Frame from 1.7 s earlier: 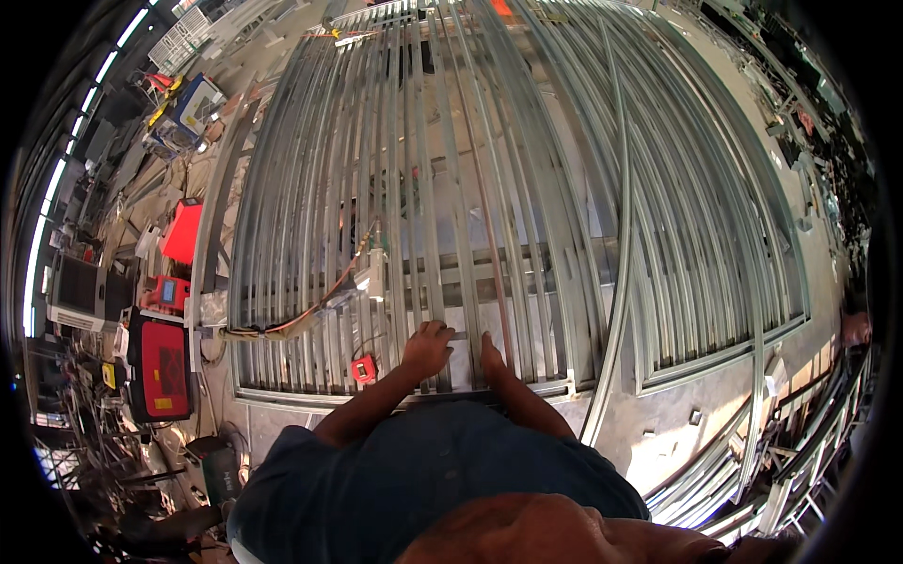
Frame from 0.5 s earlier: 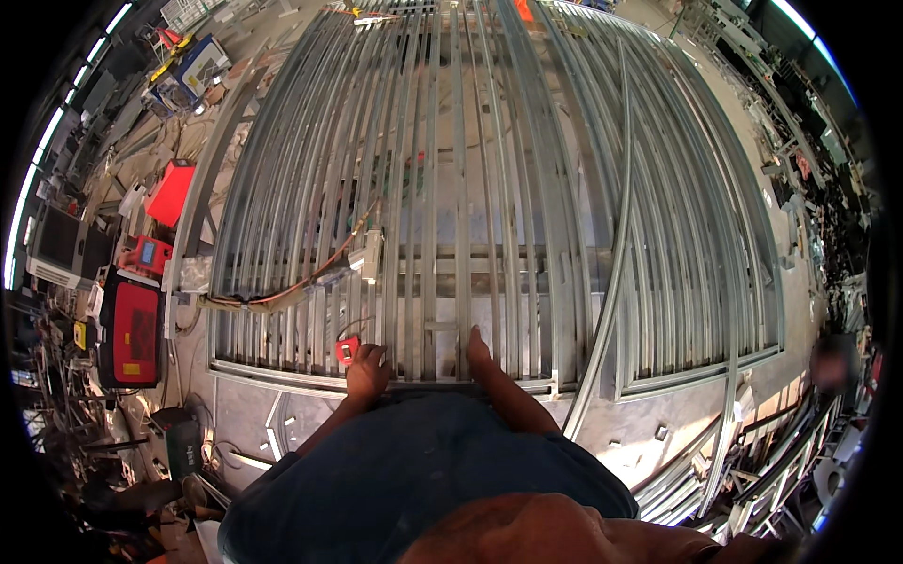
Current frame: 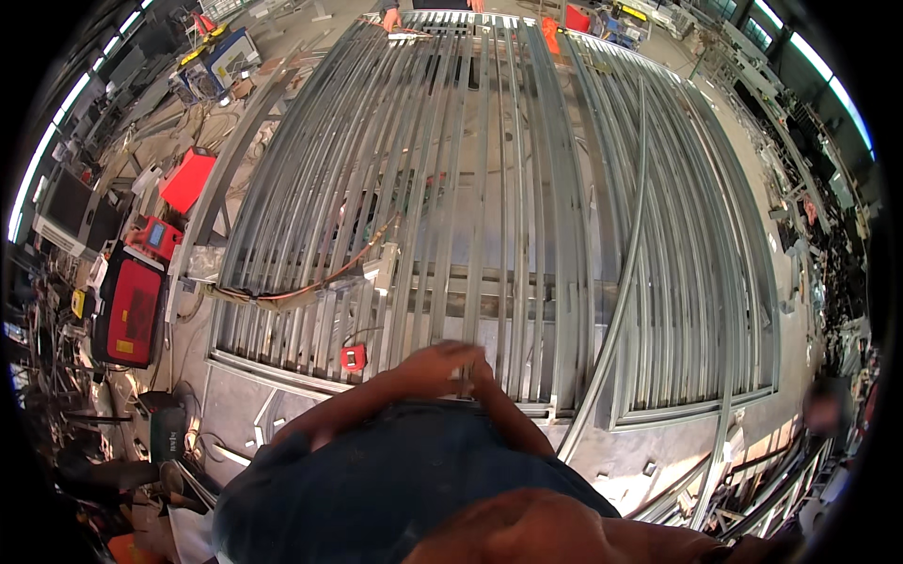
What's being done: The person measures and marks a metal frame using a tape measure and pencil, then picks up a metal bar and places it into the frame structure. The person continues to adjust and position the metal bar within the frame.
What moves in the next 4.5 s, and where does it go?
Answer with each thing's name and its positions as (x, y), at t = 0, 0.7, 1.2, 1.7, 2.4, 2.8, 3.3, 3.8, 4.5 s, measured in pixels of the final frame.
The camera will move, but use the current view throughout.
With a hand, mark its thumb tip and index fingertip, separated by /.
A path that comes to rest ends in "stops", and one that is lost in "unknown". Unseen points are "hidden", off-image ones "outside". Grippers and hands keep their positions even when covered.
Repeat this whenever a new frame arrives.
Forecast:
small flat metal spacer: (445, 346) (446, 343) (450, 341) (450, 341) (445, 345) (457, 347) (450, 346) (487, 361) hidden
left hand: (455, 375)/(461, 333) (448, 394)/(449, 364) (424, 325)/(414, 322) (435, 357)/(427, 337) (448, 370)/(448, 355) (450, 353)/(451, 341) (443, 367)/(447, 353) (385, 426)/(382, 413) (515, 510)/(520, 508)
right hand: (473, 347)/(453, 351) (476, 345)/(458, 354) (441, 367)/(437, 364) (469, 366)/(476, 359) (451, 371)/(469, 361) (475, 350)/(456, 356) (471, 353)/(456, 361) (468, 373)/(489, 358) (474, 352)/(479, 356)

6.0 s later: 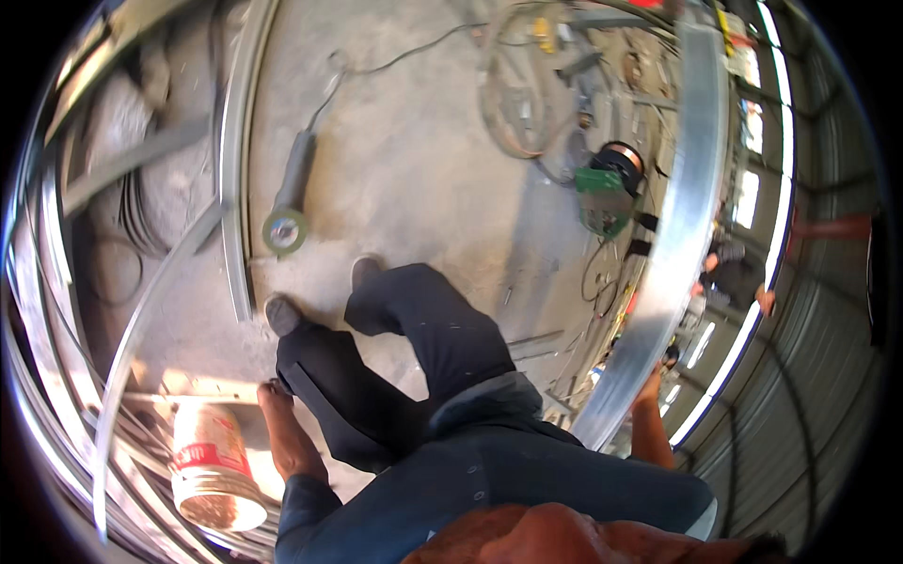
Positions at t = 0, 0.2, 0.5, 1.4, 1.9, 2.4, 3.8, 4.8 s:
hammer with thin metal handle: (275, 386) (270, 388) (253, 215) (649, 344) (671, 321) (671, 309) (713, 236) (674, 326)
left hand: (271, 378)/(276, 383) (272, 393)/(274, 394) (322, 438)/(284, 360) (696, 348)/(693, 339) (712, 327)/(708, 319) (712, 315)/(709, 307) (728, 288)/(726, 276) (687, 363)/(683, 357)
right hand: (656, 356)/(636, 349) (650, 347)/(628, 348) (633, 345)/(607, 353) (628, 348)/(613, 357) (635, 323)/(635, 320) (635, 326)/(636, 323) (573, 459)/(572, 463) (493, 548)/(489, 548)

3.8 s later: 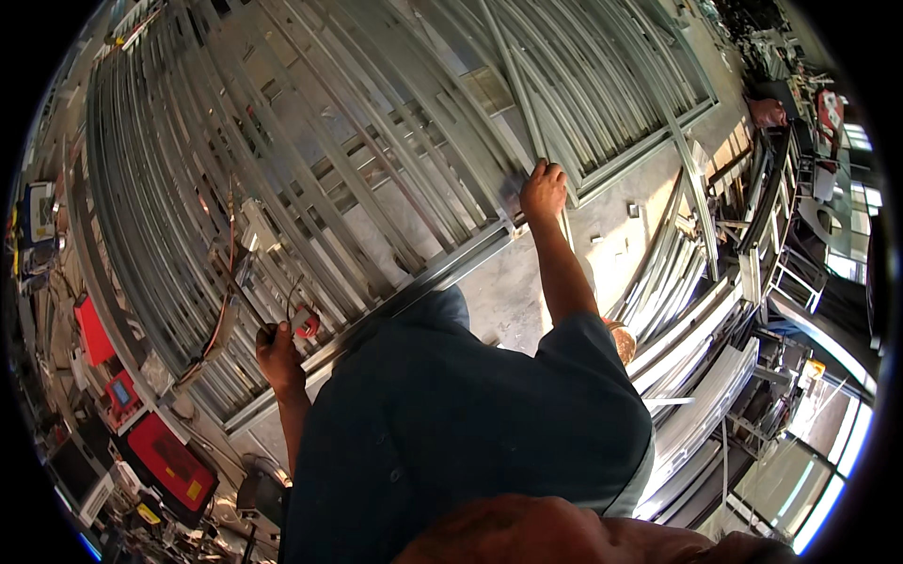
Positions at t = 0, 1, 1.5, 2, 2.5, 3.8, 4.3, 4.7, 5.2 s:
small flat metal spacer: hidden (361, 252) (390, 238) (398, 237) (423, 221) (339, 313) (345, 302) (337, 308) (328, 314)
hammer with thin metal handle: (251, 309) (348, 213) (387, 179) (399, 174) (413, 167) (271, 341) (273, 317) (267, 328) (256, 327)
long galvanized metal bar: (632, 59) (632, 59) (636, 36) (634, 36) (594, 52) (333, 47) (339, 38) (307, 55) (286, 69)
left hand: (283, 321)/(281, 329) (359, 236)/(359, 246) (410, 204)/(405, 216) (425, 213)/(417, 223) (437, 206)/(432, 217) (313, 343)/(314, 353) (319, 326)/(320, 338) (310, 332)/(314, 341) (299, 329)/(303, 339)
right hand: (536, 177)/(543, 165) (669, 172)/(670, 170) (679, 179)/(679, 177) (680, 173)/(680, 174) (620, 244)/(620, 249) (475, 209)/(484, 219) (449, 180)/(462, 191) (371, 137)/(384, 149) (329, 133)/(347, 136)

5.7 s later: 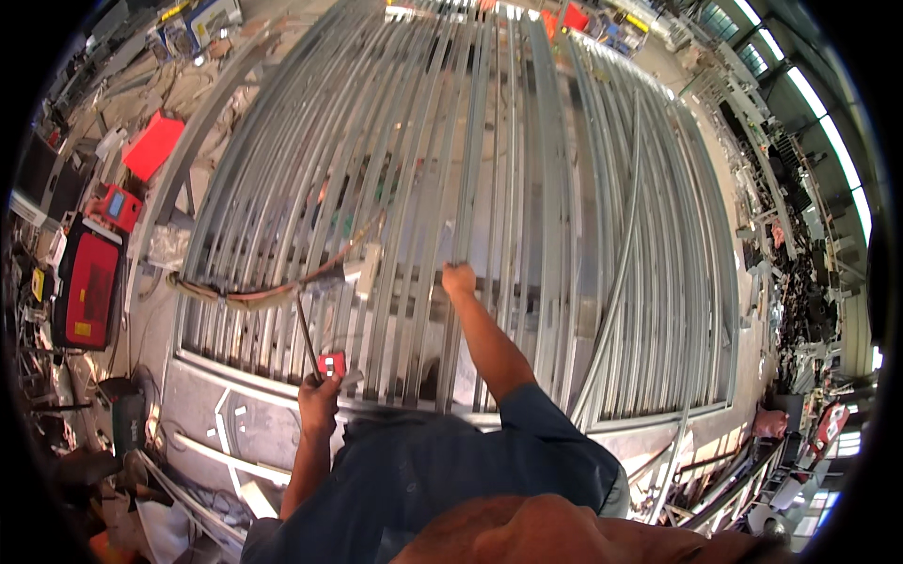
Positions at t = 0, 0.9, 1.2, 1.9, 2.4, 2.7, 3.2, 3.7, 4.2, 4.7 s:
small flat metal spacer: (350, 378) (367, 383) (404, 357) (424, 360) (423, 363) (426, 367) (423, 367) stops
hammer with thin metal handle: (308, 336) (332, 334) (390, 318) (435, 325) (437, 328) (443, 332) (438, 332) (437, 332) (436, 331) (400, 319)
long galvanized metal bar: (466, 190) (459, 246) (460, 261) (458, 283) (465, 286) (464, 287) (467, 288) (464, 290) (464, 286) (466, 232)
left hand: (336, 375)/(330, 382) (355, 376)/(346, 378) (391, 358)/(387, 358) (413, 356)/(409, 357) (414, 358)/(408, 359) (418, 361)/(412, 360) (415, 364)/(407, 363) (416, 360)/(409, 356) (416, 358)/(407, 347) (375, 340)/(369, 333)
right hand: (443, 263)/(454, 269) (432, 366)/(442, 360) (421, 394)/(435, 390) (425, 389)/(430, 389) (429, 386)/(430, 387) (429, 385)/(431, 388) (430, 387)/(431, 389) (428, 387)/(432, 389) (426, 385)/(432, 388) (425, 375)/(433, 368)

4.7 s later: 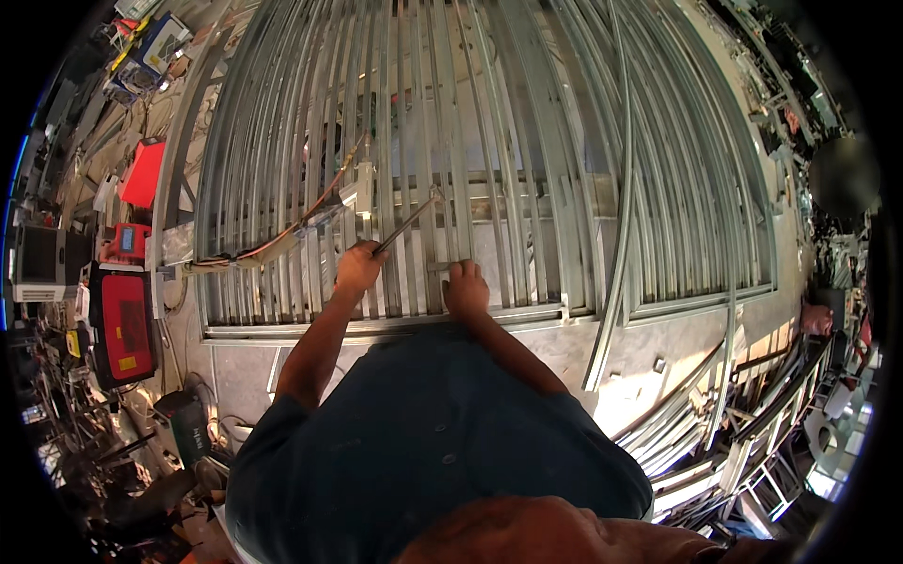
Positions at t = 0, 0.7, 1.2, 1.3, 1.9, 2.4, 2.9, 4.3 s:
small flat metal spacer: (440, 266) (437, 262) (454, 265) (451, 265) (447, 264) (457, 267) stops
long galvanized metal bar: (451, 127) (449, 138) (452, 161) (456, 156) (450, 121) (435, 113) (437, 108) (442, 106)
left hand: (386, 254)/(380, 251) (417, 260)/(424, 245) (439, 274)/(440, 264) (439, 273)/(440, 265) (435, 272)/(435, 263) (447, 277)/(445, 267) stops
right hand: (446, 281)/(453, 272) (454, 269)/(452, 264) (459, 286)/(466, 277) (458, 297)/(467, 293) (452, 291)/(460, 293) stops

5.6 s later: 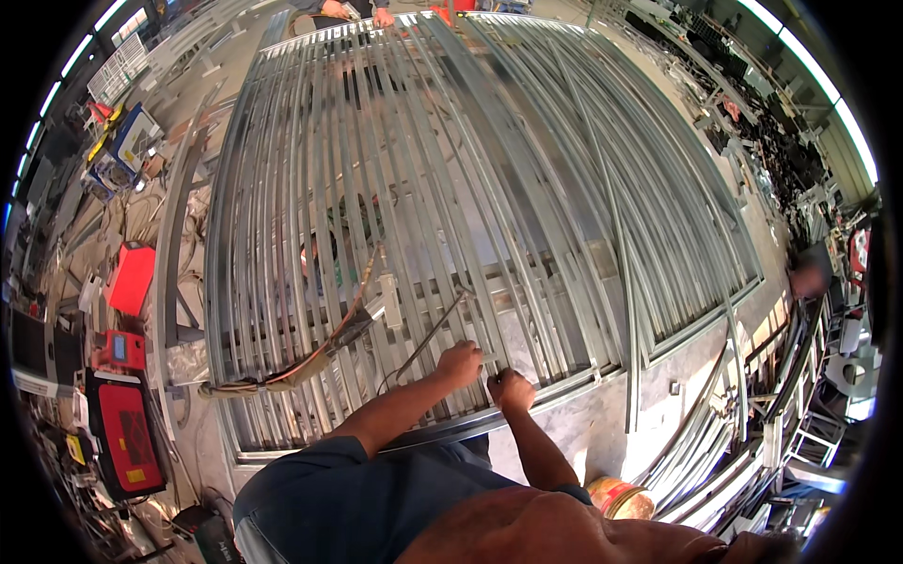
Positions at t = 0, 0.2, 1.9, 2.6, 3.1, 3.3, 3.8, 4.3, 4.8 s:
small flat metal spacer: (487, 358) (488, 358) (475, 361) (433, 346) (431, 344) (432, 346) (433, 335) stops
left hand: (478, 367)/(474, 360) (477, 368)/(474, 360) (470, 370)/(464, 359) (412, 345)/(412, 350) (411, 344)/(411, 348) (411, 344)/(411, 350) (412, 336)/(411, 344) stops

